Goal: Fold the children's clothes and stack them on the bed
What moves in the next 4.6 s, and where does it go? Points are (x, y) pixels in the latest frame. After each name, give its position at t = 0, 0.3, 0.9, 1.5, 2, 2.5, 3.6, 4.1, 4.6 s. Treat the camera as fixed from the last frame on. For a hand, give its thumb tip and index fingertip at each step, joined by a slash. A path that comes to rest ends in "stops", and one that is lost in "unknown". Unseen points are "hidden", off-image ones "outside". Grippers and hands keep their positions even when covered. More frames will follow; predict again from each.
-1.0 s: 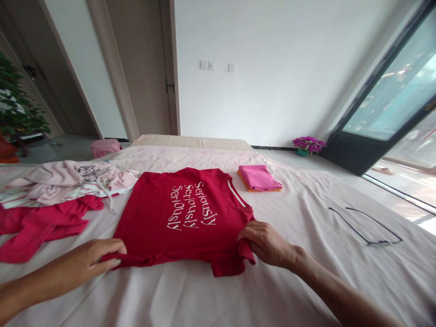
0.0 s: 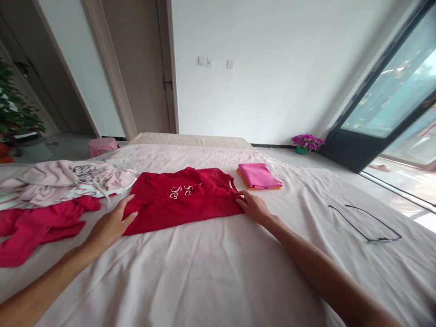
red T-shirt with white lettering: (185, 200) (187, 210) (189, 209) (190, 209) (188, 214) (186, 215) (187, 217) (189, 217) (185, 215)
left hand: (134, 212)/(134, 196) (130, 225)/(134, 209) (179, 224)/(185, 207) (159, 214)/(158, 199) (156, 209)/(156, 197) (143, 201)/(147, 188) (130, 225)/(140, 220) (138, 219)/(144, 216) (134, 223)/(140, 217)
right hand: (240, 198)/(240, 194) (254, 212)/(250, 208) (215, 207)/(215, 192) (222, 173)/(221, 170) (219, 190)/(214, 192) (213, 198)/(208, 193) (247, 216)/(242, 217) (240, 192)/(239, 182) unknown

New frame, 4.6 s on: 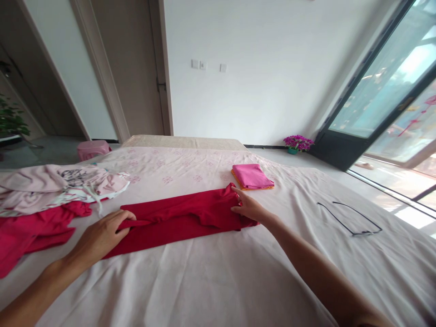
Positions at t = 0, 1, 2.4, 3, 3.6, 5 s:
red T-shirt with white lettering: (180, 217) (179, 218) (186, 216) (184, 218) (183, 219) (207, 215)

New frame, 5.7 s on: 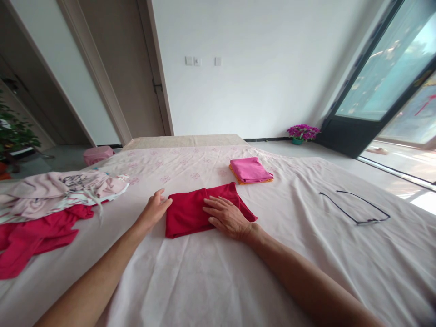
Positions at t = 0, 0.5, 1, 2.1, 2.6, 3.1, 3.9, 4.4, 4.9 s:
red T-shirt with white lettering: (202, 211) (187, 212) (176, 214) (170, 216) (172, 210) (197, 212) (203, 213) (202, 211) (200, 207)
left hand: (174, 198)/(167, 190) (156, 201)/(151, 190) (168, 218)/(169, 203) (141, 214)/(143, 210) (152, 194)/(155, 186) (195, 188)/(192, 181) (204, 204)/(202, 193) (203, 208)/(203, 198) (207, 223)/(210, 218)
right hand: (211, 219)/(202, 206) (227, 195)/(221, 195) (225, 205)/(219, 203) (195, 208)/(188, 205) (179, 222)/(177, 221) unknown

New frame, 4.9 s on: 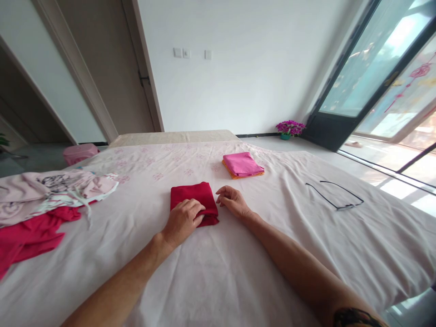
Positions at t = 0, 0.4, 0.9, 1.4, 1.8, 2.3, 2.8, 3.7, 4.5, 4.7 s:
red T-shirt with white lettering: (195, 202) (196, 205) (194, 204) (194, 203) (195, 203) (194, 200) (193, 203) (193, 203) (210, 181) (227, 155)
left hand: (202, 216)/(205, 212) (194, 202)/(194, 201) (191, 199)/(190, 199) (192, 200)/(191, 200) (193, 202)/(193, 202) (205, 222)/(208, 216) (194, 205)/(195, 193) (193, 212)/(189, 194) (177, 202)/(175, 189) (178, 203)/(178, 192)
right hand: (220, 199)/(217, 194) (216, 216)/(214, 214) (213, 224)/(211, 215) (211, 213)/(206, 213) (216, 213)/(205, 211) (221, 206)/(217, 209) (202, 210)/(199, 193) (196, 199)/(202, 200) (215, 172)/(213, 171) (236, 148)/(233, 147)

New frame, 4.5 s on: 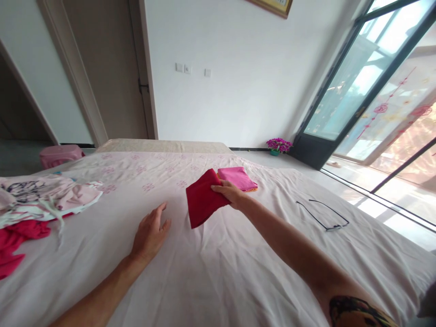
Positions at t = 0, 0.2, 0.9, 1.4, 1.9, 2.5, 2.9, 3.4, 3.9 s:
red T-shirt with white lettering: (206, 197) (224, 170) (238, 174) stops
light pink top with black palm print: (31, 196) (31, 196) (31, 196) (31, 196) (31, 196) outside outside hidden (75, 222)
left hand: (168, 218)/(167, 203) (168, 219)/(170, 206) (172, 218)/(175, 209) (174, 220)/(180, 212) (172, 220)/(180, 212) (84, 203)/(90, 191) outside (115, 214)/(132, 196) (102, 224)/(105, 216)
right hand: (211, 187)/(209, 186) (232, 164)/(230, 163) (243, 170)/(243, 170) (227, 173)/(227, 166) (227, 174)/(225, 170) (206, 214)/(204, 203) (206, 213)/(204, 204) stops

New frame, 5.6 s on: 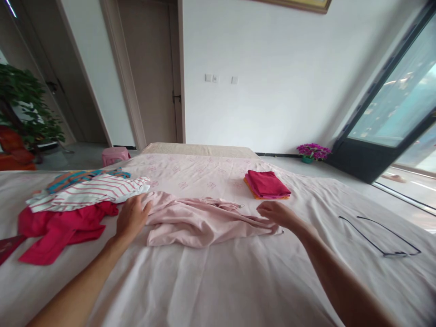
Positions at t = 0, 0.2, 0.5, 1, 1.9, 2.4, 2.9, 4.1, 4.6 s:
light pink top with black palm print: (198, 221) (198, 221) (193, 216) (190, 209) (215, 210) (193, 200) (175, 200) (190, 198) (185, 230)
left hand: (151, 202)/(148, 195) (154, 206)/(149, 203) (145, 191)/(144, 190) (138, 181)/(136, 178) unknown
right hand: (261, 212)/(259, 213) (236, 206)/(235, 198) (242, 187)/(239, 191) (233, 188)/(232, 188) (211, 193)/(210, 178) (229, 190)/(225, 189) (182, 234)/(182, 217) (237, 194)/(233, 192) (238, 186)/(238, 187)

